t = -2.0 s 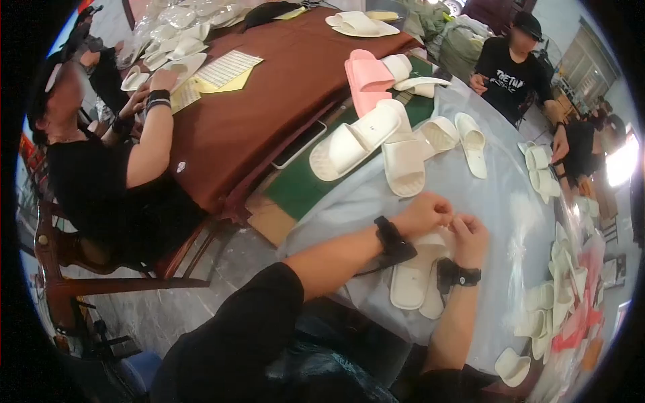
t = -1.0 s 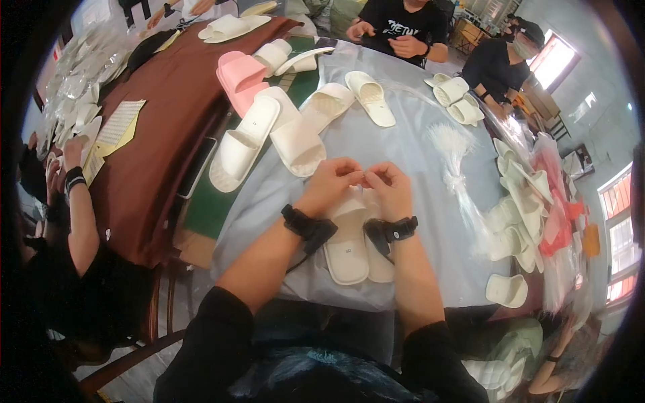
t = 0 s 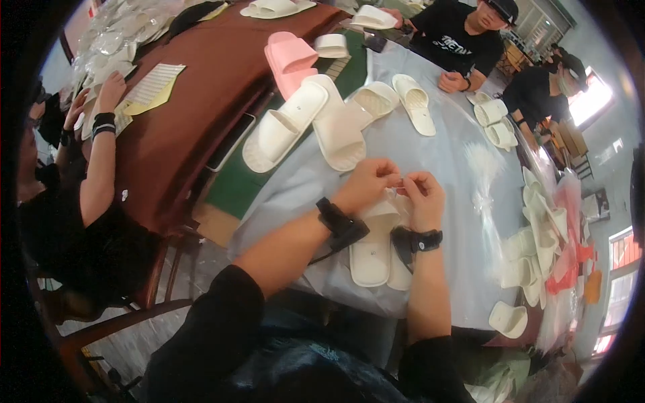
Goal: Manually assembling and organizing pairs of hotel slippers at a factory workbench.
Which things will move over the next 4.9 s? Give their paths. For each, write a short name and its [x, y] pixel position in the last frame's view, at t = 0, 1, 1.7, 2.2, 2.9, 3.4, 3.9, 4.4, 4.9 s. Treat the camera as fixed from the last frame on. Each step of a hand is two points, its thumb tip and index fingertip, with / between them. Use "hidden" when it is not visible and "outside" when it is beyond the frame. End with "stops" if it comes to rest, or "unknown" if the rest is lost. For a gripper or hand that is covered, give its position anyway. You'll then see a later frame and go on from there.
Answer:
pair of white slippers: [379, 246] [379, 246] [379, 246] [379, 246] [391, 215] [572, 220] hidden hidden hidden
left hand: [398, 177]/[396, 179] [398, 179]/[398, 179] [392, 177]/[391, 179] [381, 169]/[381, 171] [382, 149]/[388, 145] [372, 159]/[377, 154] [377, 166]/[379, 159] [359, 140]/[365, 129] [287, 136]/[279, 124]
right hand: [406, 179]/[407, 178] [412, 177]/[410, 178] [398, 178]/[396, 179] [406, 184]/[410, 176] [372, 234]/[392, 220] [570, 225]/[574, 224] [442, 211]/[448, 202] [427, 193]/[422, 191] [420, 194]/[416, 193]

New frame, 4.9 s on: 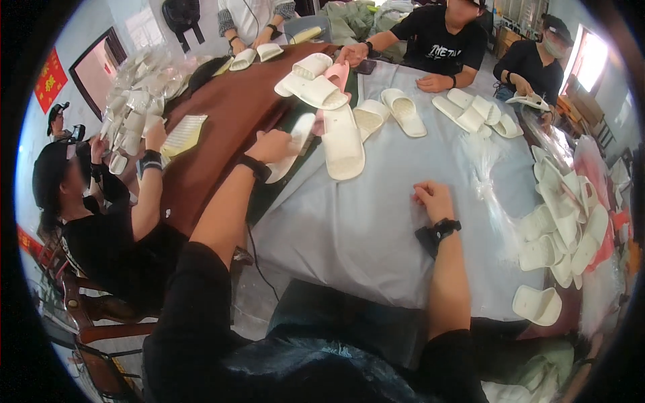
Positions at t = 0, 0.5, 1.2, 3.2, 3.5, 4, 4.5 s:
white slipper: [291, 147] [307, 162] [404, 204] [411, 212] stops
cream slipper: [342, 141] [342, 141] [360, 199] [367, 213] stops
pale gray table cover sheet: [388, 196] [388, 196] [388, 196] [401, 188] [414, 173] [401, 168] [345, 186]
left hand: [295, 159]/[287, 150] [325, 154]/[327, 136] [377, 159]/[385, 159] [314, 169]/[321, 163] [316, 157]/[326, 149] [288, 150]/[289, 152] [240, 236]/[231, 225]
right hand: [419, 189]/[416, 189] [412, 186]/[409, 187] [459, 167]/[457, 160] [441, 248]/[446, 225] [440, 256]/[446, 234] [447, 267]/[452, 247] [444, 274]/[449, 254]

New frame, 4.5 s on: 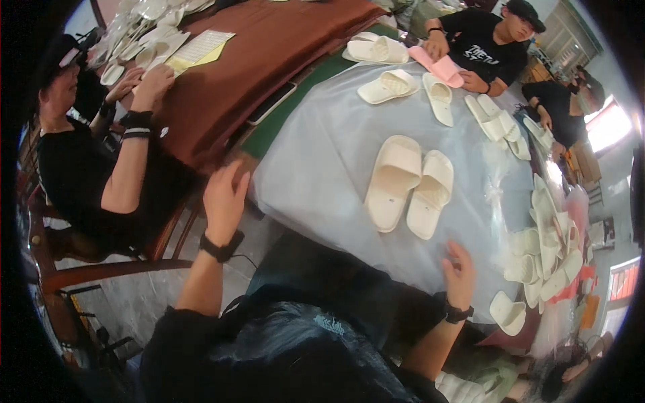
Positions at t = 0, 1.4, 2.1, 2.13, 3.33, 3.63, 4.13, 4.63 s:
pale gray table cover sheet: [378, 151] [400, 201] [423, 225] [424, 223] [444, 197] stops
left hand: [246, 176]/[239, 161] [240, 193]/[243, 194] [233, 183]/[231, 186] [231, 184]/[230, 186] [354, 178]/[348, 193] [351, 189]/[337, 205] [333, 185]/[319, 202] [331, 197]/[324, 209]
right hand: [443, 263]/[451, 246] [399, 269]/[407, 256] [403, 282]/[411, 272] [404, 282]/[413, 273] [430, 356]/[462, 350] [445, 364]/[476, 369] [517, 280]/[543, 274] [407, 262]/[416, 244]

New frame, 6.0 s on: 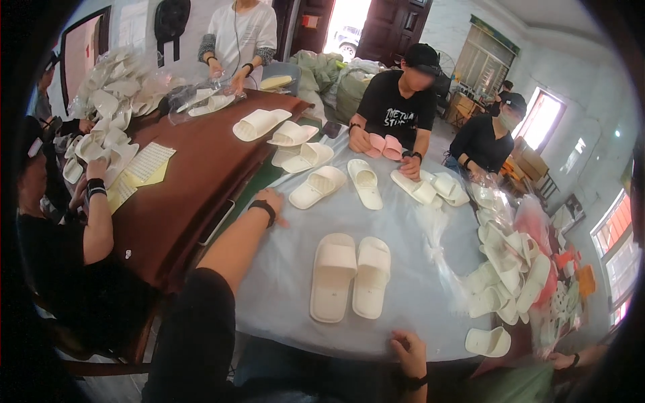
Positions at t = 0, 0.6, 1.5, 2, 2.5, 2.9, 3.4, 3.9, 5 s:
pale gray table cover sheet: [358, 237] [348, 229] [342, 230] [343, 232] [342, 231] [324, 235] [338, 230] [344, 231] [352, 233]
left hand: [285, 228]/[281, 195] [287, 230]/[283, 192] [287, 233]/[282, 193] [290, 230]/[282, 192] [288, 231]/[282, 192] [285, 234]/[280, 193] [291, 230]/[283, 189] [291, 227]/[282, 190] [275, 174]/[273, 176]
right hand: [393, 342]/[395, 333] [344, 231]/[353, 192] [329, 194]/[341, 166] [327, 185]/[338, 160] [339, 194]/[348, 168] [299, 195]/[304, 166] [315, 198]/[318, 175] [358, 218]/[360, 206] [423, 309]/[424, 295]

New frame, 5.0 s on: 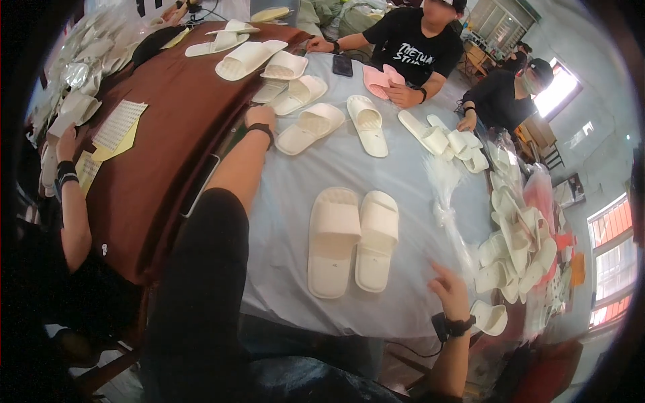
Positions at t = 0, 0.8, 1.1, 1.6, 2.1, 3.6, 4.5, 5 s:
pale gray table cover sheet: [358, 186] [356, 195] [356, 195] [360, 204] [361, 210] [300, 236] stops
smartphone in white case: [200, 185] [200, 185] [200, 185] [200, 185] [200, 185] [200, 185] [204, 190] [223, 174]
left hand: [267, 116]/[265, 119] [212, 221]/[211, 215] [190, 269]/[189, 261] [184, 268]/[180, 270] [182, 268]/[188, 277] [195, 253]/[185, 241] [217, 247]/[214, 231] [223, 238]/[218, 218]
right hand: [432, 284]/[434, 267] [429, 295]/[428, 285] [428, 297]/[429, 286] [423, 298]/[426, 288] [421, 300]/[424, 288] [405, 309]/[406, 295] [207, 167]/[227, 152] [225, 153]/[235, 157]

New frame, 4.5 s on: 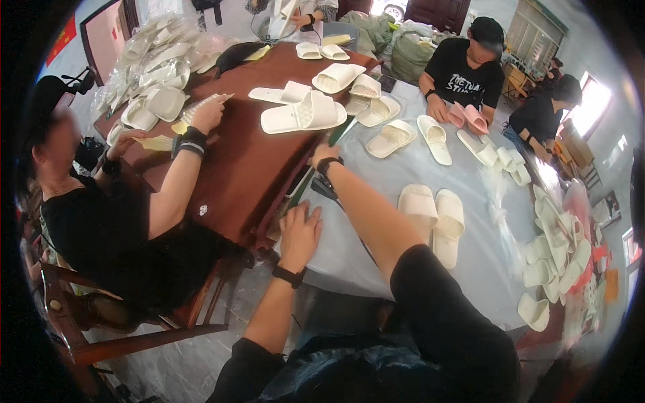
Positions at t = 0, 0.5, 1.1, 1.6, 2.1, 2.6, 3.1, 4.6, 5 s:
white slipper: [447, 228] [447, 228] [447, 228] [447, 228] [447, 228] [447, 228] [447, 228] [460, 239] [476, 244]
cream slipper: [417, 209] [417, 209] [417, 209] [417, 209] [417, 209] [417, 209] [401, 235] [420, 233] [434, 248]
smartphone in white case: [300, 181] [324, 169] [338, 163] [326, 167] stops
left hand: [322, 223]/[323, 209] [330, 216]/[329, 198] [329, 208]/[320, 189] [323, 204]/[313, 188] [302, 211]/[307, 199] [422, 243]/[436, 226] [442, 229]/[453, 203] [410, 226]/[411, 203] [427, 247]/[429, 223]
right hand: [309, 161]/[327, 152] [330, 150]/[338, 155] [343, 164]/[342, 168] [336, 174]/[349, 161] [340, 221]/[338, 197] [449, 302]/[448, 289] [470, 314]/[470, 305] [448, 270]/[458, 269] [452, 271]/[467, 269]

